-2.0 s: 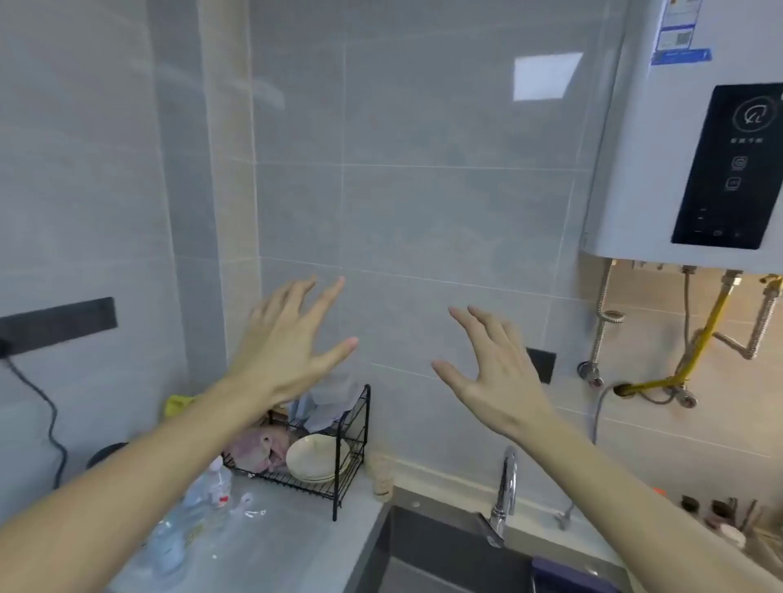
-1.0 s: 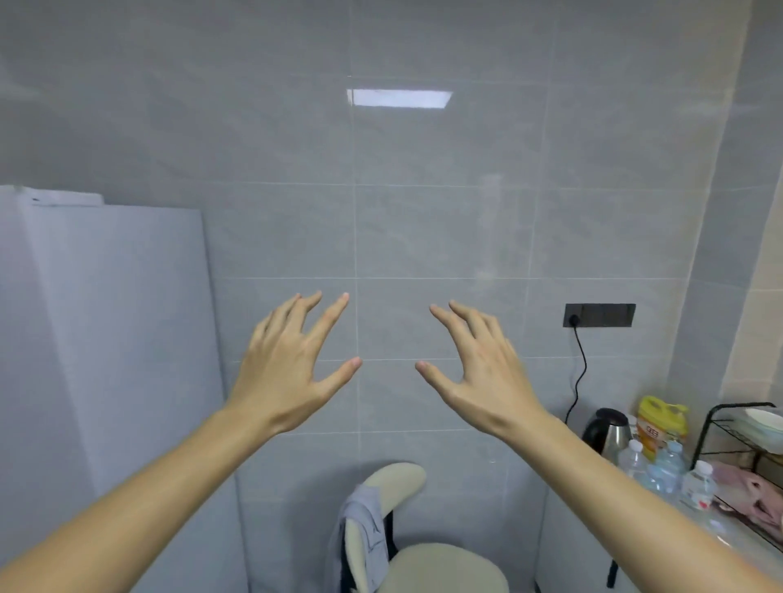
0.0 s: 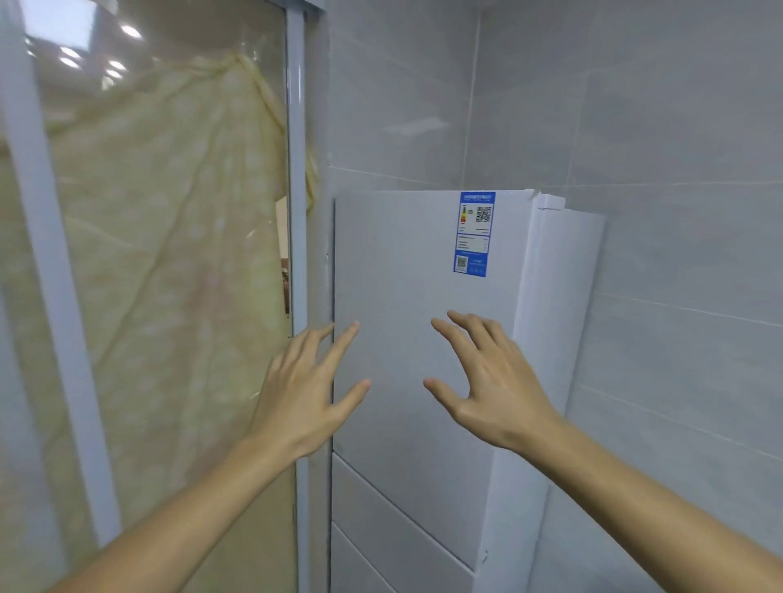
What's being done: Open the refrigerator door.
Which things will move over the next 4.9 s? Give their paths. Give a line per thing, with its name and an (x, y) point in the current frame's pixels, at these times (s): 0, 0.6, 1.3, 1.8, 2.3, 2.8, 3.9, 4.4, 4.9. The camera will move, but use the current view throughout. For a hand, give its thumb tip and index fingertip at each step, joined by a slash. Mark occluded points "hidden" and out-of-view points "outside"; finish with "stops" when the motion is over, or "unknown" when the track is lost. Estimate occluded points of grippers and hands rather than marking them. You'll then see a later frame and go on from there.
white refrigerator door: (422, 367) (422, 367) (437, 325) (408, 334) (344, 331) (294, 370) (514, 497) (449, 523) (335, 411)
left hand: (365, 376)/(351, 320) (301, 329)/(298, 302) (348, 311)/(336, 307) (320, 335)/(310, 328) (259, 366)/(264, 351) (211, 441)/(219, 374) outside (359, 577)/(417, 493) (204, 326)/(230, 278)
right hand: (430, 376)/(438, 320) (338, 309)/(337, 281) (339, 285)/(341, 281) (306, 288)/(312, 285) (243, 285)/(246, 256) (193, 317)/(186, 252) outside (621, 428)/(673, 306) (250, 318)/(270, 276)

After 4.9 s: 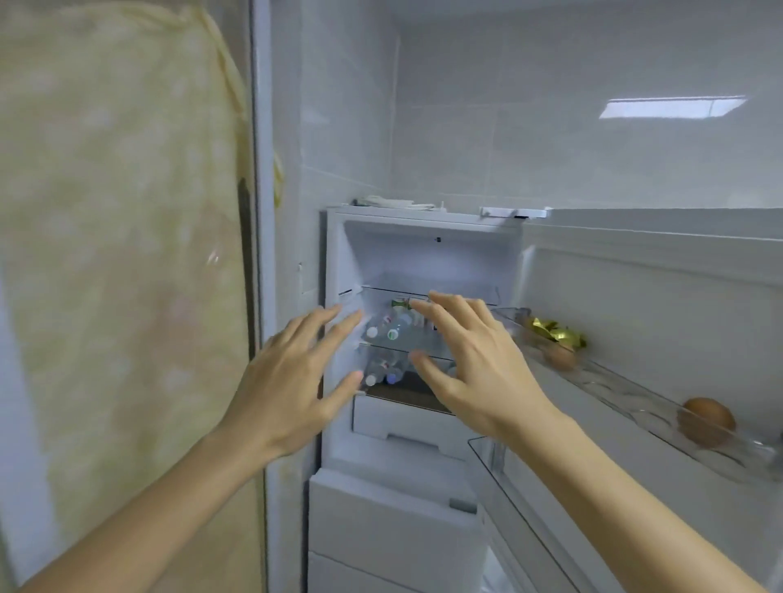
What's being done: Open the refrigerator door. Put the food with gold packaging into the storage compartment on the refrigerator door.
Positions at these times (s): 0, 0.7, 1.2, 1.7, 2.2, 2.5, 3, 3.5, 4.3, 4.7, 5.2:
left hand: (355, 368)/(355, 308) outside unknown
right hand: (417, 350)/(415, 302) outside unknown

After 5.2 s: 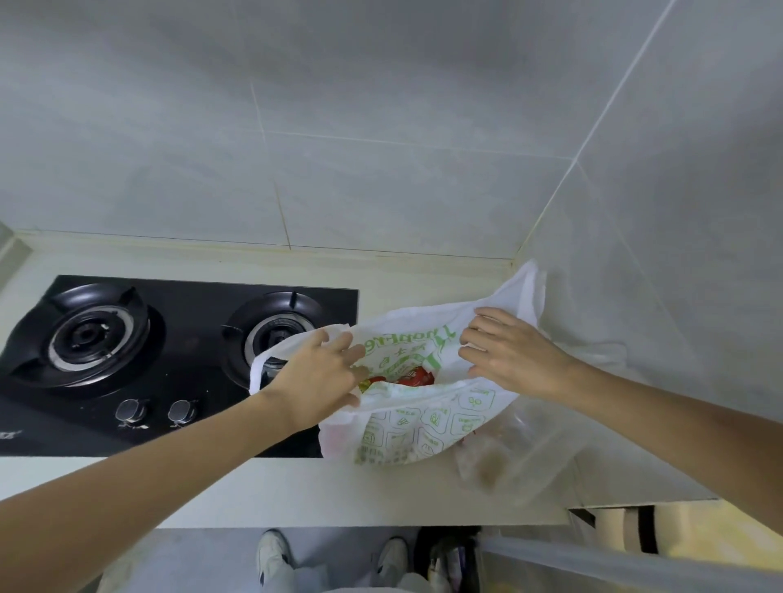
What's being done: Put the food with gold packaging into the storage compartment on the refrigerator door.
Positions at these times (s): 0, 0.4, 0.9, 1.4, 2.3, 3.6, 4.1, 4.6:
white plastic bag with green print: (410, 391) (410, 396) (400, 404) (396, 412) (393, 408) (389, 411) stops
gold foil food packet: (371, 383) (371, 383) (371, 383) (371, 383) (371, 383) (371, 383) (340, 390) (331, 416)
gold foil food packet: hidden hidden hidden (370, 434) (370, 434) (370, 434) (356, 442) (360, 458)
left hand: (356, 400)/(357, 374) (336, 386)/(315, 387) (340, 427)/(336, 367) (327, 453)/(326, 386) (306, 426)/(324, 382) (335, 451)/(322, 382) (343, 404)/(342, 373) (343, 407)/(335, 405)
right hand: (477, 359)/(480, 353) (476, 388)/(495, 385) (473, 427)/(451, 358) (446, 456)/(429, 375) (457, 408)/(436, 385) (445, 410)/(434, 364) (352, 445)/(346, 415) (357, 461)/(364, 445)

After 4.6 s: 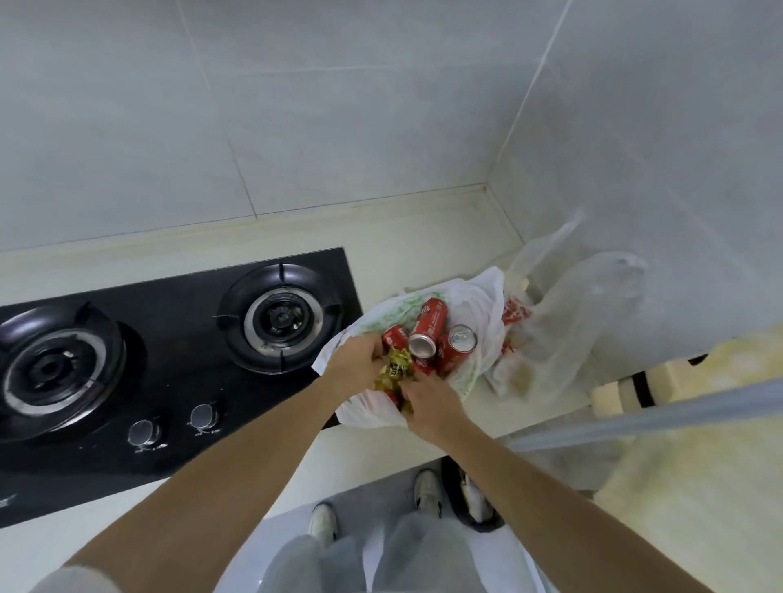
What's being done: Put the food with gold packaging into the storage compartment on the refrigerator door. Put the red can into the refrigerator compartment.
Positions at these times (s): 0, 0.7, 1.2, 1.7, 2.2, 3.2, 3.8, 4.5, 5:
gold foil food packet: (394, 367) (400, 332) outside hidden hidden hidden hidden hidden hidden
gold foil food packet: (405, 405) (429, 375) outside hidden hidden hidden hidden hidden hidden
left hand: (378, 362)/(372, 362) (399, 319)/(392, 324) outside unknown
right hand: (407, 407)/(406, 391) (433, 389)/(434, 358) outside unknown

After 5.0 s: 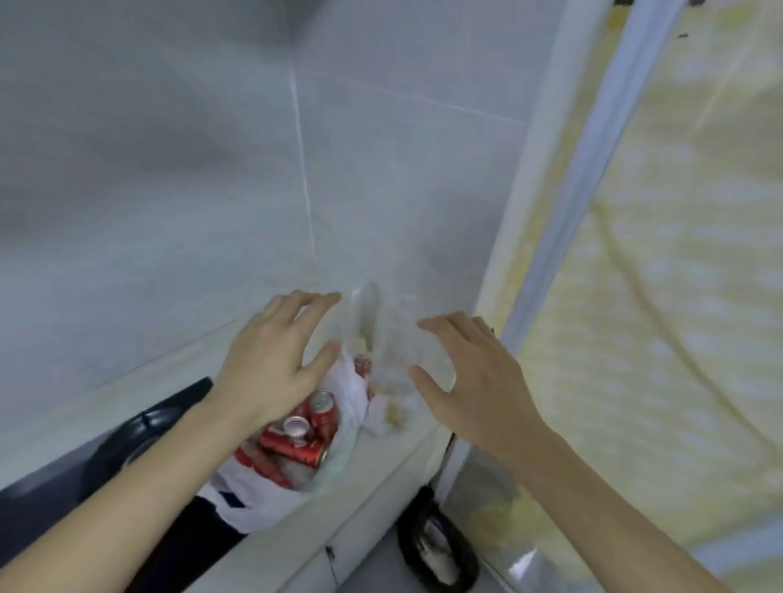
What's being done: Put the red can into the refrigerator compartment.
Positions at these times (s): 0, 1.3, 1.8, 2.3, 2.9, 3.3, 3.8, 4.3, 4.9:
red soda can: (297, 422) (301, 406) (305, 397) (505, 352) hidden hidden hidden hidden hidden
red soda can: (323, 413) (319, 404) (352, 380) (555, 395) hidden hidden hidden hidden hidden
left hand: (335, 339)/(334, 295) (315, 392)/(298, 384) (325, 389)/(315, 370) (511, 375)/(518, 334) unknown
right hand: (413, 362)/(421, 326) (316, 423)/(317, 392) (347, 403)/(352, 373) (537, 415)/(571, 369) unknown

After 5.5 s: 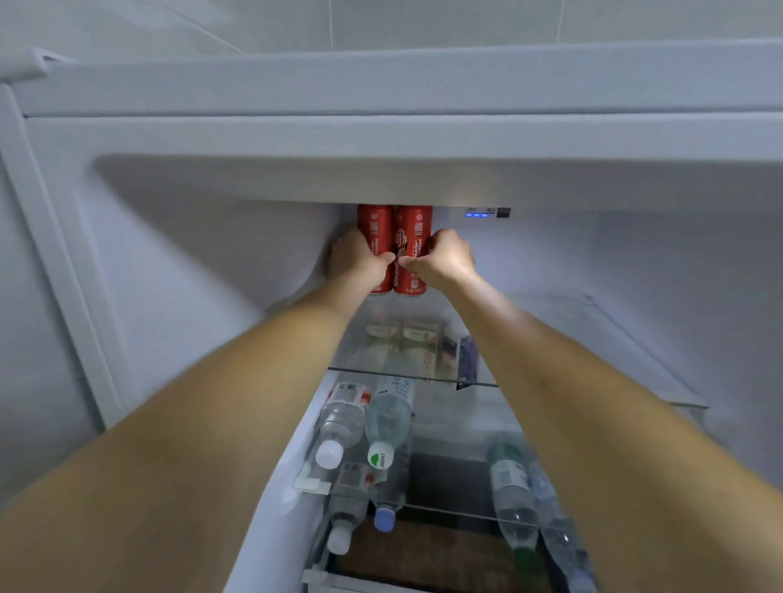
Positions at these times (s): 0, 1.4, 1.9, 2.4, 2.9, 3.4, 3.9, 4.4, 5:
red soda can: (376, 248) (337, 325) hidden hidden hidden hidden hidden hidden hidden
red soda can: (412, 249) (409, 328) hidden hidden hidden hidden hidden hidden hidden
left hand: (393, 253)/(363, 236) outside/(31, 550) unknown
right hand: (398, 257)/(419, 251) outside/(278, 507) unknown

